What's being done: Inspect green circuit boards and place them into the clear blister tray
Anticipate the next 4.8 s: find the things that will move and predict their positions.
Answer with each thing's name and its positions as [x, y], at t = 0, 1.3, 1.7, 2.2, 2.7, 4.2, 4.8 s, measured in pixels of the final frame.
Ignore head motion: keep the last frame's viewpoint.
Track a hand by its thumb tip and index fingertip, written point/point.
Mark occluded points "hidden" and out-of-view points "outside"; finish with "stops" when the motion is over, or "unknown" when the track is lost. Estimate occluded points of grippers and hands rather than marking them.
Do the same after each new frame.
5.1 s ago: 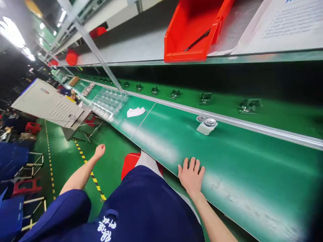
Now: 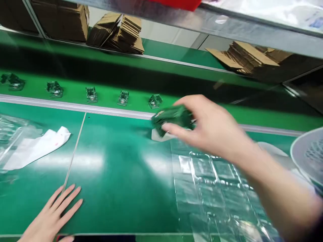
green circuit board: [164, 122] [90, 194] [86, 209] [82, 214] [97, 232] [88, 212] [78, 241]
green circuit board: [183, 118] [109, 196] [104, 225] [99, 231] [113, 221] outside outside
left hand: [76, 222]/[86, 195] [86, 206]/[88, 172] [84, 224]/[92, 186] [79, 233]/[87, 189] outside/[102, 216] [75, 225]/[86, 239] outside
right hand: [163, 123]/[170, 106] [104, 204]/[114, 180] [93, 228]/[107, 206] [94, 235]/[104, 213] [102, 233]/[119, 201] outside outside

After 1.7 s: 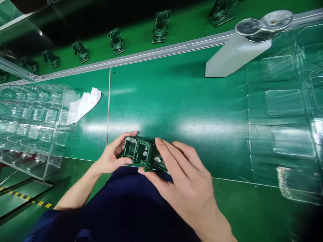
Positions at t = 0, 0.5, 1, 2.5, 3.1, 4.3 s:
green circuit board: [132, 149] [129, 151] [147, 162] [135, 148] [129, 164] [138, 134]
green circuit board: [153, 157] [149, 160] [164, 160] [183, 190] outside [191, 143]
left hand: [133, 160]/[135, 132] [130, 164]/[130, 132] [142, 175]/[149, 144] [125, 158]/[136, 165] [114, 171]/[113, 207] [126, 122]/[136, 124]
right hand: [143, 162]/[153, 135] [144, 166]/[150, 140] [153, 169]/[168, 142] [184, 205]/[185, 202] outside [197, 147]/[204, 127]

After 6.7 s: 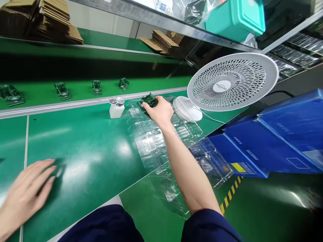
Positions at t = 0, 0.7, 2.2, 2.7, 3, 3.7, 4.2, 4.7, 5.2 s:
green circuit board: [146, 101] [131, 103] stops
green circuit board: [152, 104] [146, 126] [139, 116] stops
green circuit board: [125, 83] [125, 83] [99, 83] [92, 85] [65, 140] [83, 141] [86, 145] [77, 151] [73, 161]
green circuit board: [123, 86] [123, 86] [123, 86] [123, 86] [123, 86] [81, 82] [108, 140] [107, 148] [95, 184]
left hand: [59, 174]/[66, 162] [81, 162]/[85, 157] [79, 151]/[87, 149] [78, 156]/[83, 150] [75, 150]/[54, 133] [73, 154]/[64, 135] [86, 152]/[87, 138] [78, 158]/[69, 137] [79, 196]/[76, 167]
right hand: [143, 104]/[154, 99] [135, 124]/[149, 118] [91, 81]/[98, 82] [90, 83]/[90, 83] [65, 115]/[70, 111] [83, 82]/[84, 79] [108, 149]/[108, 140] [107, 154]/[113, 139] [96, 194]/[104, 167]

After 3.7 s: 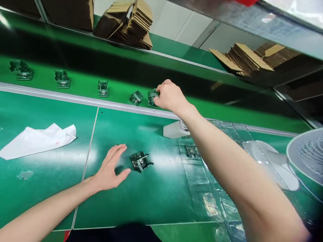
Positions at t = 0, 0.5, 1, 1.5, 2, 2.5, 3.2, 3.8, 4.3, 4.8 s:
green circuit board: [141, 161] [141, 166] [132, 169] [137, 187] [137, 187] [137, 187] [137, 187] [126, 176] [134, 201] [160, 241]
green circuit board: [153, 97] [156, 164] [150, 170] [143, 217] [142, 235] [139, 235] [136, 228] [135, 174] [143, 205] [147, 208]
left hand: [127, 169]/[126, 147] [138, 172]/[142, 158] [132, 176]/[126, 149] outside/[153, 208] outside/[165, 240] outside/[164, 239] outside/[158, 230] [126, 186]/[126, 159] [134, 216]/[138, 182] outside/[173, 228]
right hand: [157, 99]/[156, 95] [164, 184]/[167, 174] [158, 186]/[164, 169] outside/[180, 223] outside outside outside/[164, 238] [140, 188]/[147, 170] [155, 232]/[182, 219] [154, 235]/[170, 206]

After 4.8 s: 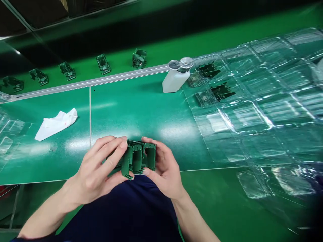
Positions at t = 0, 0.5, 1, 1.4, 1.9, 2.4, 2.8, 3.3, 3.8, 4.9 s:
green circuit board: [132, 159] [131, 158] [128, 156] [127, 165] [115, 150] [116, 152] [121, 133] [123, 142] [124, 145] [157, 147]
green circuit board: [148, 156] [149, 160] [149, 160] [149, 170] [191, 184] [212, 194] [193, 143] [147, 145] [146, 144] [172, 160]
left hand: [127, 168]/[130, 140] [128, 170]/[129, 144] [129, 174]/[125, 142] [128, 179]/[125, 148] [105, 165]/[113, 188] [114, 171]/[104, 152] [101, 134]/[117, 125] [119, 140]/[120, 128] [121, 139]/[125, 136] [117, 135]/[116, 123]
right hand: [142, 165]/[152, 139] [145, 169]/[159, 144] [147, 170]/[155, 146] [145, 177]/[154, 150] [184, 216]/[176, 217] [214, 221]/[235, 214] [247, 151]/[204, 137] [143, 150]/[149, 137] [144, 151]/[150, 137] [168, 168]/[180, 149]

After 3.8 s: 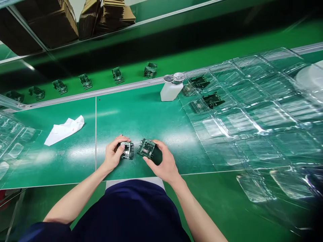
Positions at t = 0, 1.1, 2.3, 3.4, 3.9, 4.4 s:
clear blister tray: [255, 121] [255, 121] [263, 137] hidden hidden hidden
green circuit board: [127, 150] [153, 150] [234, 157] stops
green circuit board: [147, 149] [164, 159] [255, 194] stops
green circuit board: [149, 73] [149, 73] [149, 73] [149, 73] [130, 116] [117, 146]
left hand: [125, 143]/[128, 141] [121, 140]/[120, 129] [124, 128]/[124, 125] [131, 116]/[133, 115] [126, 109]/[120, 96] [111, 135]/[118, 134]
right hand: [146, 155]/[151, 141] [167, 167]/[178, 150] outside unknown

